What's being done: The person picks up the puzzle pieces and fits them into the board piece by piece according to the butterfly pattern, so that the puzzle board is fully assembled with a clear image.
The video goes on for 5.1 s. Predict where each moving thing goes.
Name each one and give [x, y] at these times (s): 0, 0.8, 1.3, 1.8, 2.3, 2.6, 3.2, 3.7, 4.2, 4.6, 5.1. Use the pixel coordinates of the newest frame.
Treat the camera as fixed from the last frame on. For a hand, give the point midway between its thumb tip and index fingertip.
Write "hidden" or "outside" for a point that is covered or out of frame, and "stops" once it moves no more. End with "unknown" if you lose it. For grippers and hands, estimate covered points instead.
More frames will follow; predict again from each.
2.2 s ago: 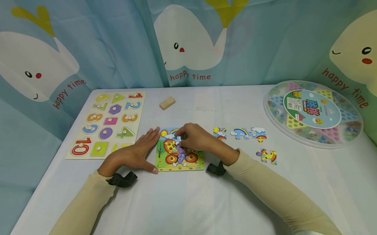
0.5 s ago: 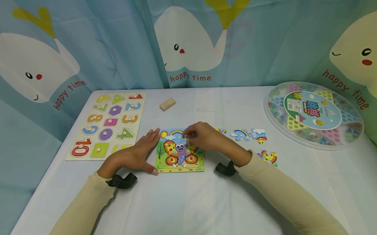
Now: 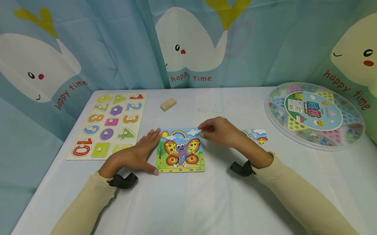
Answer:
butterfly wing puzzle piece: [269, 158] [269, 158] [269, 158] [269, 158] [269, 158] [269, 158] [268, 157] [267, 156] [266, 157] [264, 155] [260, 150]
right hand: [207, 133] [233, 133] [247, 132] [261, 138] [274, 146] [277, 148] [275, 154] [272, 155] [271, 156] [272, 151] [267, 147]

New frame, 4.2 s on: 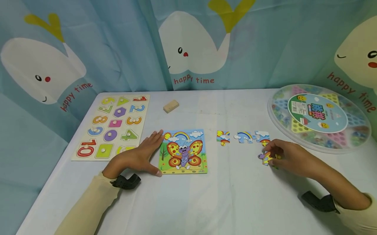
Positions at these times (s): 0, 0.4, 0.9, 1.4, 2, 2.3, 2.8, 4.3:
butterfly wing puzzle piece: [269, 159] [267, 157] [263, 152] [250, 143] [238, 140] [231, 139] [218, 141] [194, 150]
right hand: [274, 158] [275, 153] [270, 149] [257, 140] [245, 137] [239, 135] [225, 136] [199, 147]

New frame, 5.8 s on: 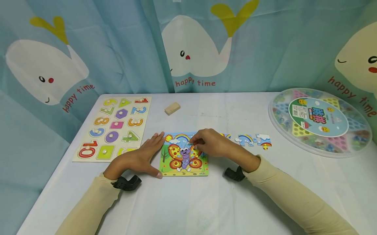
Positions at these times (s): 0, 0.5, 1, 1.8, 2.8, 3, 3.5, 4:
right hand: [199, 146] [201, 143] [213, 138] [230, 133] [231, 138] [231, 138] [232, 138] [231, 135]

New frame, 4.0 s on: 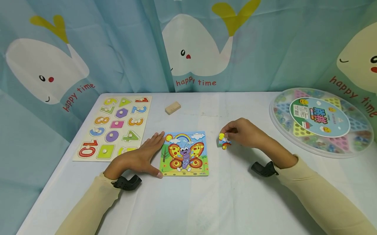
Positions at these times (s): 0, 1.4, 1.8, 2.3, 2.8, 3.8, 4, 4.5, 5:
sun puzzle piece: [223, 140] [193, 136] [183, 140] [172, 139] [170, 139] stops
right hand: [232, 135] [202, 132] [191, 135] [180, 135] [177, 135] [176, 135] [176, 135] [176, 136] [178, 138]

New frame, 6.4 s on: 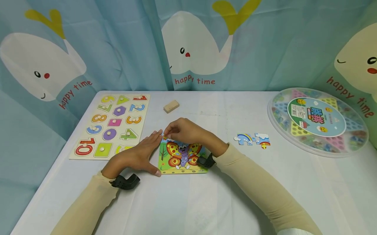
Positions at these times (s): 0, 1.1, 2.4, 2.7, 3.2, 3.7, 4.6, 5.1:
right hand: [174, 137] [187, 132] [230, 128] [241, 127] [250, 133] [249, 135] [248, 138] [247, 134]

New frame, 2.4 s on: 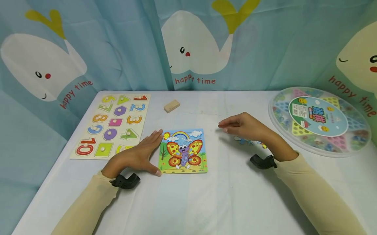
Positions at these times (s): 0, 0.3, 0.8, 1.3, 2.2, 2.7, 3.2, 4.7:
rainbow puzzle piece: [244, 140] [244, 140] [244, 140] [244, 140] [243, 137] [243, 139] [232, 135] [196, 134]
right hand: [230, 128] [242, 127] [251, 132] [250, 135] [249, 137] [247, 134] [238, 130] [203, 129]

